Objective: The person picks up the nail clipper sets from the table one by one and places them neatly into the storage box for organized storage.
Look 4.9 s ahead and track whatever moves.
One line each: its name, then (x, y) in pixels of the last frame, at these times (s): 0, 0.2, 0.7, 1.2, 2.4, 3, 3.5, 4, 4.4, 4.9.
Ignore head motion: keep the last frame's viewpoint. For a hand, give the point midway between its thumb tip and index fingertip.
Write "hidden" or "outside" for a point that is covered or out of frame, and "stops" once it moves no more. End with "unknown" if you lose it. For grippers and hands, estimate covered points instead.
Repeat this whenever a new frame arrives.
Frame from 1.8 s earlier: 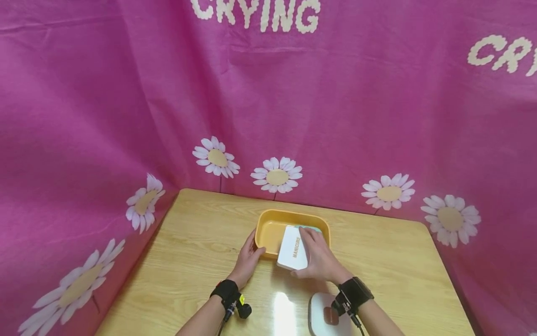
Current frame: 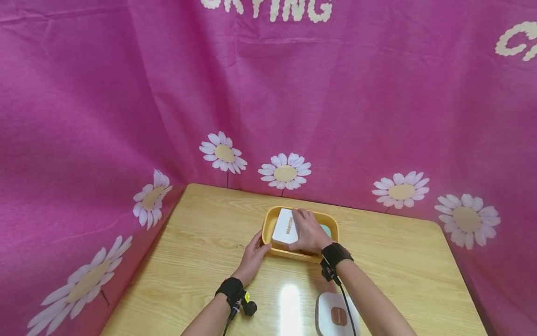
right hand: (291, 224) (290, 224) (286, 227) (286, 230) (286, 230) (287, 231) (311, 229) (335, 251) (339, 289) (339, 305)

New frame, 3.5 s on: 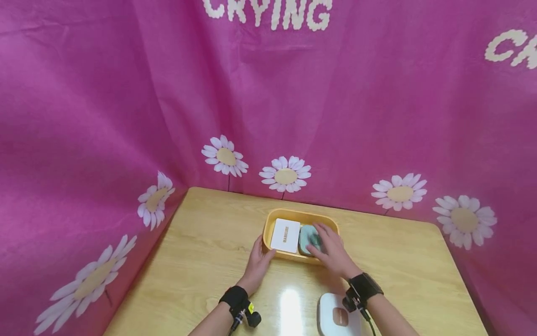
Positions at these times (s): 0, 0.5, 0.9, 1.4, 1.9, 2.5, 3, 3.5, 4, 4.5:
white rounded nail clipper case with brown label: (340, 316) (340, 316) (340, 316) (340, 317) (340, 318) (340, 317) (337, 304) (333, 292) (328, 279) (318, 258)
left hand: (272, 237) (284, 259) (321, 298) (336, 311) (334, 311) (334, 309) (330, 297) (326, 284) (321, 271) (311, 254)
right hand: (311, 230) (335, 251) (339, 290) (340, 306) (337, 312) (335, 310) (334, 300) (333, 288) (329, 276) (321, 257)

